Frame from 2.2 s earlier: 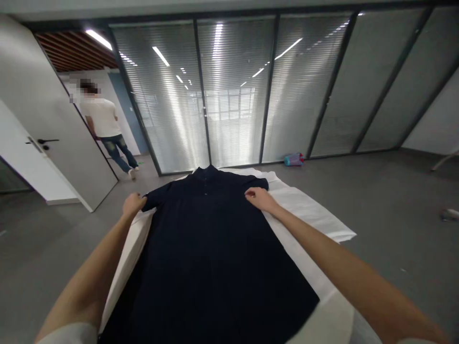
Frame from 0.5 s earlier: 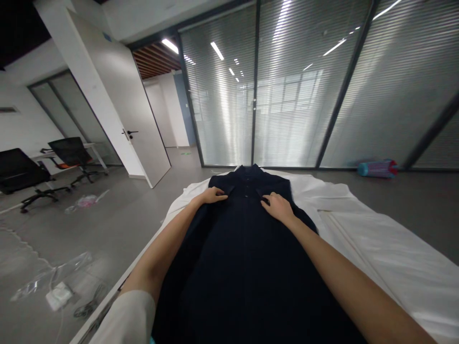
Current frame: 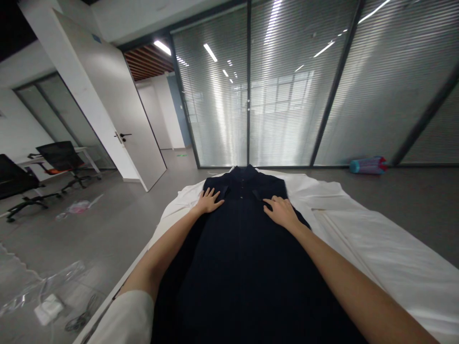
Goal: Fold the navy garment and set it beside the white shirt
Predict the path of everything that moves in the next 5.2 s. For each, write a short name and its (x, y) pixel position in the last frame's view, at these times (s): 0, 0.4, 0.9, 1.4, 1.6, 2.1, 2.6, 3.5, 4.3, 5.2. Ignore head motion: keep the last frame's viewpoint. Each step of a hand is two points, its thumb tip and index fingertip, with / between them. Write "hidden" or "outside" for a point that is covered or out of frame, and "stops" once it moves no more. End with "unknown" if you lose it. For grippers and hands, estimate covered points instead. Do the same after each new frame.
left hand: (224, 200)/(220, 192) (225, 190)/(224, 182) (219, 193)/(220, 188) (225, 194)/(224, 188) (232, 193)/(230, 186) (212, 185)/(213, 182) (204, 197)/(203, 198) (204, 200)/(201, 192) (229, 185)/(227, 181) (223, 199)/(223, 191)
right hand: (265, 206)/(264, 200) (265, 205)/(264, 201) (266, 205)/(265, 201) (260, 203)/(261, 203) (264, 202)/(265, 198) (264, 205)/(266, 200) (279, 200)/(284, 197) stops

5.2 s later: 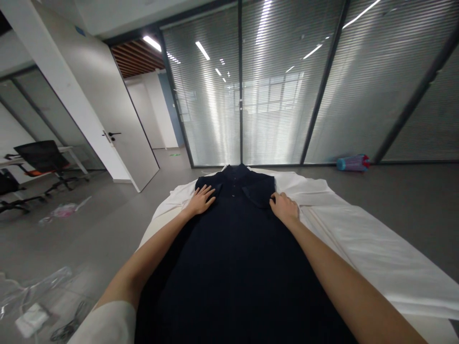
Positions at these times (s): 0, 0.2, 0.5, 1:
left hand: (215, 198)/(215, 190) (217, 203)/(218, 194) (220, 188)/(219, 182) (216, 195)/(217, 191)
right hand: (271, 199)/(272, 198) (275, 198)/(274, 196) (252, 200)/(254, 191) (247, 209)/(249, 198)

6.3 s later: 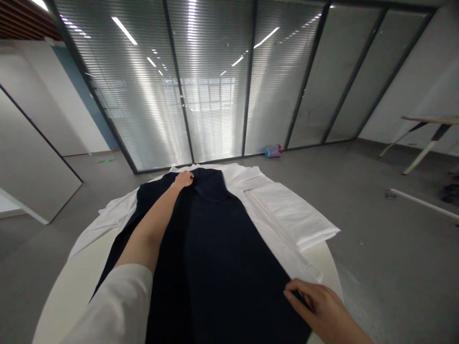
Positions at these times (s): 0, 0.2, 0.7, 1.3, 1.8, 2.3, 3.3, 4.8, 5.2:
navy polo shirt: (203, 248) (202, 249) (190, 263) (177, 270) (166, 268) (170, 262) (173, 267) (187, 245) (190, 243)
left hand: (192, 179)/(195, 176) (191, 179)/(195, 178) (255, 283)/(273, 267) (211, 342)/(222, 324) outside outside (103, 240)/(105, 239) unknown
right hand: (284, 290)/(284, 299) (284, 291)/(284, 299) (274, 301)/(273, 277) (218, 181)/(223, 179) (198, 173)/(198, 169) (187, 182)/(188, 180) outside outside outside

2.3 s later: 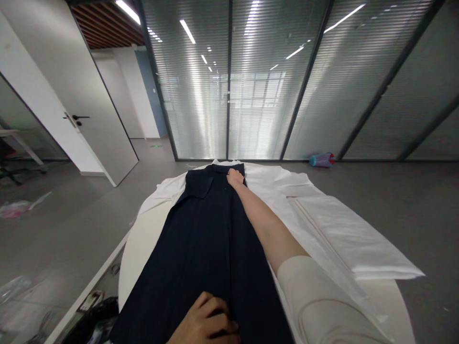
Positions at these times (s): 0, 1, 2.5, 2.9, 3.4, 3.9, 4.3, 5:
navy polo shirt: (210, 243) (214, 248) (228, 233) (228, 232) (228, 237) (227, 248) stops
left hand: outside/(243, 340) (168, 208)/(165, 208) unknown
right hand: (228, 176)/(229, 175) outside/(105, 342) (211, 342)/(207, 332) (213, 335)/(207, 326) (228, 335)/(225, 332) (231, 336)/(228, 334) (232, 335)/(227, 336) outside

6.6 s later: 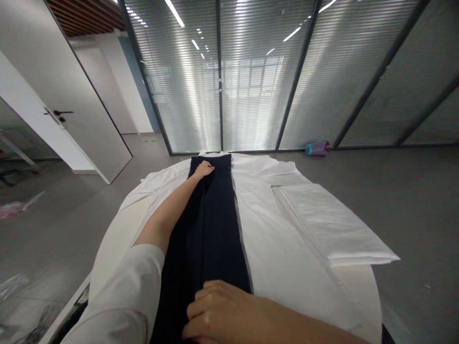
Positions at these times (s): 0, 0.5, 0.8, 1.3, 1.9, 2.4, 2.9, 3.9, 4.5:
navy polo shirt: (207, 227) (207, 226) (208, 225) (209, 225) (207, 229) (199, 252) (197, 256) (202, 214) (203, 213)
left hand: (214, 169)/(213, 170) (218, 165)/(212, 162) (216, 163)/(212, 158) (217, 164)/(217, 159) (209, 175)/(212, 174) (165, 282)/(175, 282) (128, 316)/(156, 309) (177, 222)/(172, 232) (179, 228)/(183, 220)
right hand: (195, 341)/(195, 338) outside/(196, 339) (194, 343)/(196, 337) outside/(192, 343) outside/(193, 343) (223, 300)/(217, 309) (255, 301)/(231, 300) (235, 221)/(233, 227) (235, 233)/(232, 222)

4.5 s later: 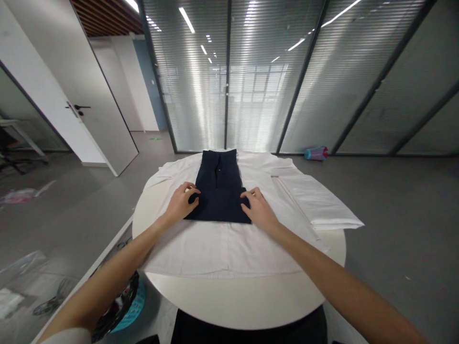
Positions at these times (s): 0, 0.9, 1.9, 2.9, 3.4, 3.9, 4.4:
left hand: (199, 200)/(202, 195) (221, 158)/(223, 156) (226, 154)/(224, 149) (206, 154)/(204, 156) (206, 163)/(204, 160) (206, 166)/(203, 158) (208, 175)/(203, 167)
right hand: (243, 205)/(241, 197) (239, 214)/(237, 213) (238, 200)/(238, 197) (236, 153)/(240, 154) (234, 168)/(238, 165) (233, 170)/(234, 165) (232, 178)/(234, 173)

